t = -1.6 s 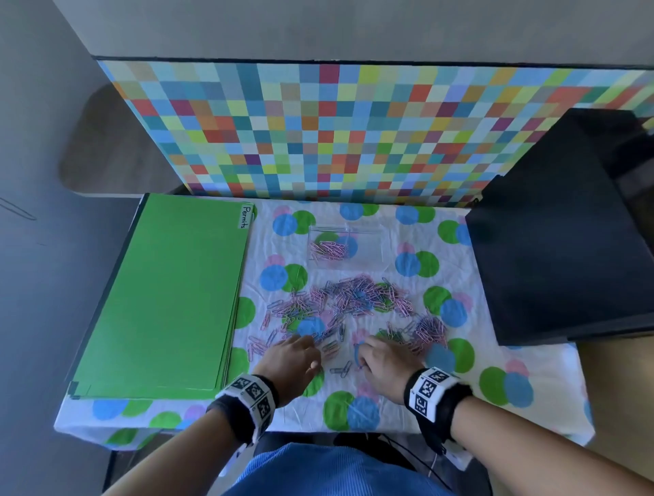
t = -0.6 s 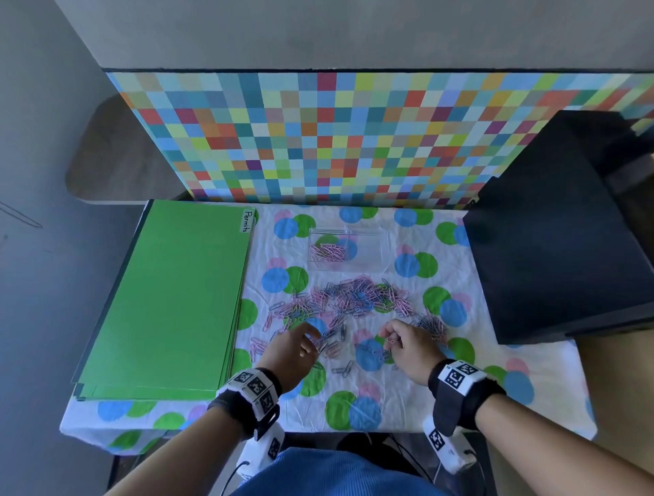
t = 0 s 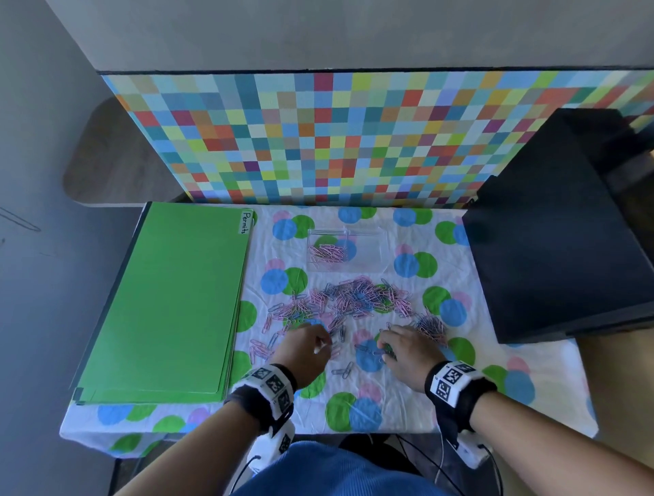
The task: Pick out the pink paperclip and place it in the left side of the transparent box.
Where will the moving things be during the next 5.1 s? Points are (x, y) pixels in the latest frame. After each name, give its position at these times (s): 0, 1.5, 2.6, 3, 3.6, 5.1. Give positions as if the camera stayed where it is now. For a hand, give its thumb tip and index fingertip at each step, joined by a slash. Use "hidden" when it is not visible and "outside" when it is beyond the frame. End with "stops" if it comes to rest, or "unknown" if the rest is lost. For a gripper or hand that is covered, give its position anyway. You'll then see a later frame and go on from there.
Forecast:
small bunch of pink paperclips: hidden hidden (352, 275) (350, 283) (352, 293) hidden
left hand: (325, 343)/(330, 344) (333, 299)/(352, 300) (350, 275)/(371, 265) (340, 269)/(359, 269) (343, 276)/(365, 278) (345, 351)/(349, 353)
right hand: (386, 351)/(383, 348) (335, 307)/(325, 301) (357, 270)/(362, 268) (361, 287)/(357, 279) (369, 291)/(370, 291) (393, 356)/(389, 355)

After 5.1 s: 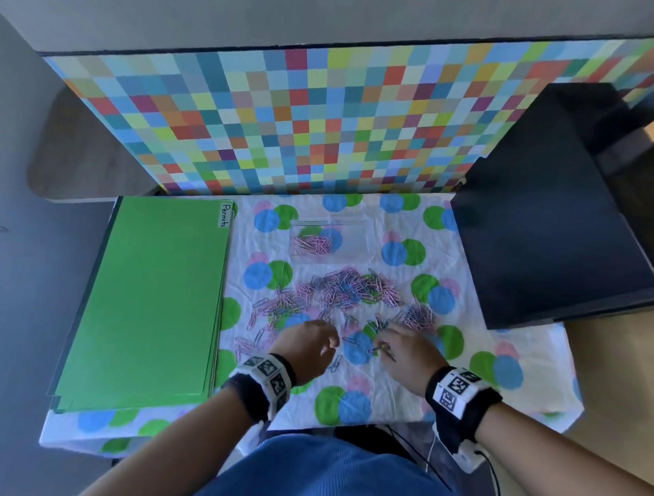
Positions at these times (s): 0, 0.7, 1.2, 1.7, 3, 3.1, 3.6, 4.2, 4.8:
small bunch of pink paperclips: hidden hidden hidden hidden hidden (289, 327) (301, 290) hidden hidden
left hand: (331, 346)/(336, 347) (314, 336)/(319, 335) (319, 330)/(320, 331) (246, 317)/(252, 317) (292, 316)/(299, 308) (289, 315)/(299, 309) (288, 271)/(308, 274) (296, 227)/(300, 223) (276, 354)/(274, 352)
right hand: (381, 349)/(377, 347) (386, 347)/(383, 349) (403, 348)/(400, 357) (390, 362)/(390, 361) (314, 301)/(308, 299) (314, 303)/(309, 301) (348, 287)/(335, 281) (359, 324)/(353, 327) (304, 354)/(312, 356)

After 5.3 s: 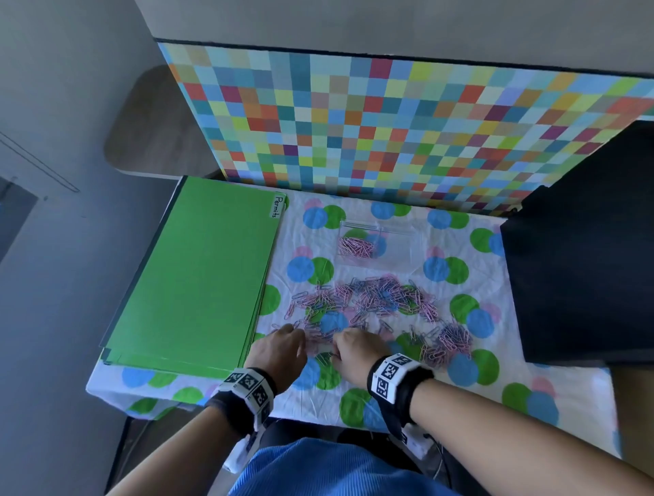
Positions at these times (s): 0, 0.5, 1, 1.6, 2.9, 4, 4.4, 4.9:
left hand: (307, 341)/(303, 344) (281, 321)/(295, 320) (316, 336)/(316, 329) (301, 314)/(310, 310) (301, 334)/(301, 332) (325, 306)/(334, 310) (338, 283)/(360, 288) (364, 222)/(370, 230)
right hand: (337, 352)/(341, 353) (337, 355)/(338, 357) (344, 326)/(339, 342) (332, 314)/(331, 321) (347, 329)/(349, 332) (334, 307)/(335, 310) (346, 308)/(333, 293) (427, 322)/(419, 302)

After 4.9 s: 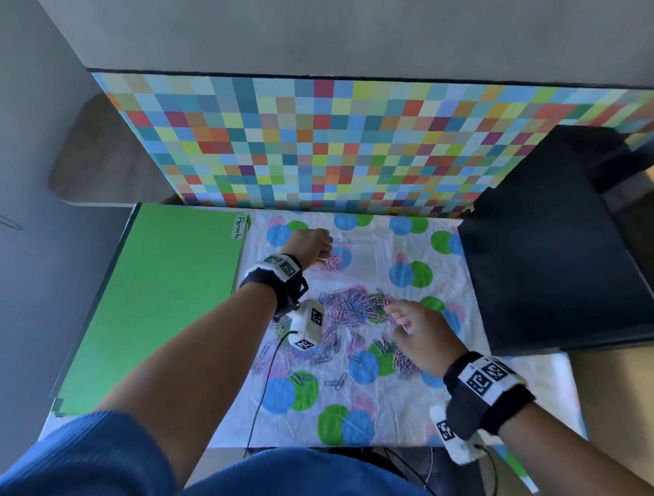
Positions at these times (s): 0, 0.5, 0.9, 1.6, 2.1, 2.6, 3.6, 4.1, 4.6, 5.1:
left hand: (326, 236)/(331, 244) (312, 254)/(322, 261) (290, 353)/(285, 356) (285, 358)/(284, 360) (255, 352)/(264, 350) (254, 349)/(258, 351) (250, 361)/(259, 353) (256, 351)/(254, 352) (259, 333)/(268, 335) (276, 298)/(295, 302)
right hand: (395, 329)/(385, 311) (378, 338)/(369, 328) (320, 351)/(321, 356) (326, 361)/(329, 362) (317, 353)/(320, 357) (312, 358)/(313, 358) (307, 350)/(308, 357) (315, 353)/(317, 364) (291, 336)/(292, 341) (300, 317)/(295, 308)

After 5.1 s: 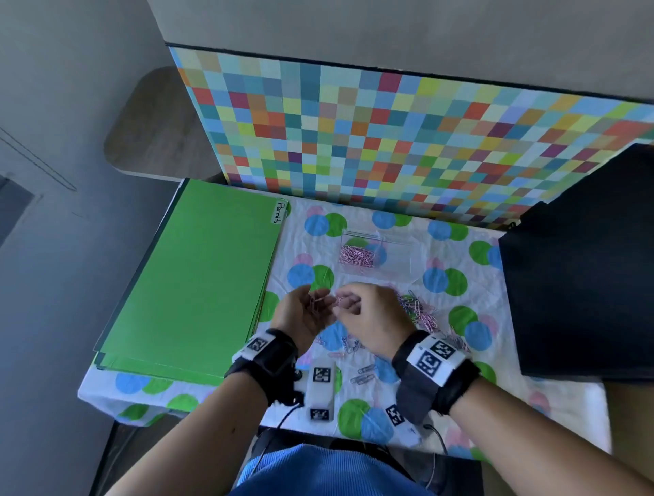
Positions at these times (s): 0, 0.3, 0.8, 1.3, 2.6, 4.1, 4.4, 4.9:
small bunch of pink paperclips: (318, 305) (352, 259) hidden hidden hidden hidden hidden hidden
tangled linked paperclips: hidden hidden hidden hidden (282, 317) (317, 303) (325, 312) (328, 300)
left hand: (312, 286)/(331, 292) (343, 228)/(353, 241) (305, 294)/(307, 299) (275, 342)/(261, 355) (275, 309)/(280, 304) (306, 307)/(308, 306) (320, 312)/(320, 310) (333, 313)/(327, 301)
right hand: (338, 308)/(332, 298) (393, 317)/(391, 309) (367, 333)/(369, 344) (344, 354)/(336, 360) (318, 350)/(322, 348) (334, 292)/(320, 302) (317, 287)/(332, 306) (331, 272)/(345, 297)

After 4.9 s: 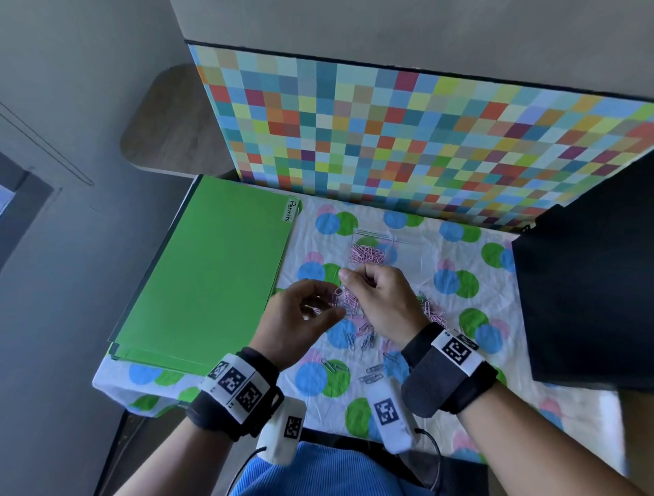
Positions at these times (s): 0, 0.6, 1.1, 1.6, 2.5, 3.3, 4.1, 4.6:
tangled linked paperclips: (340, 298) (356, 291) (357, 288) (356, 284) (351, 298) (356, 311) (364, 307) (361, 302)
left hand: (345, 311)/(339, 299) (347, 299)/(350, 297) (348, 293)/(347, 293) (352, 295)/(347, 272) (339, 299)/(345, 298) (336, 312)/(342, 315) (354, 306)/(358, 310) (351, 306)/(338, 284)
right hand: (343, 270)/(357, 296) (355, 257)/(375, 287) (354, 256)/(384, 288) (352, 254)/(383, 287) (349, 268)/(378, 290) (363, 287)/(390, 308) (364, 284)/(391, 303) (361, 277)/(384, 303)

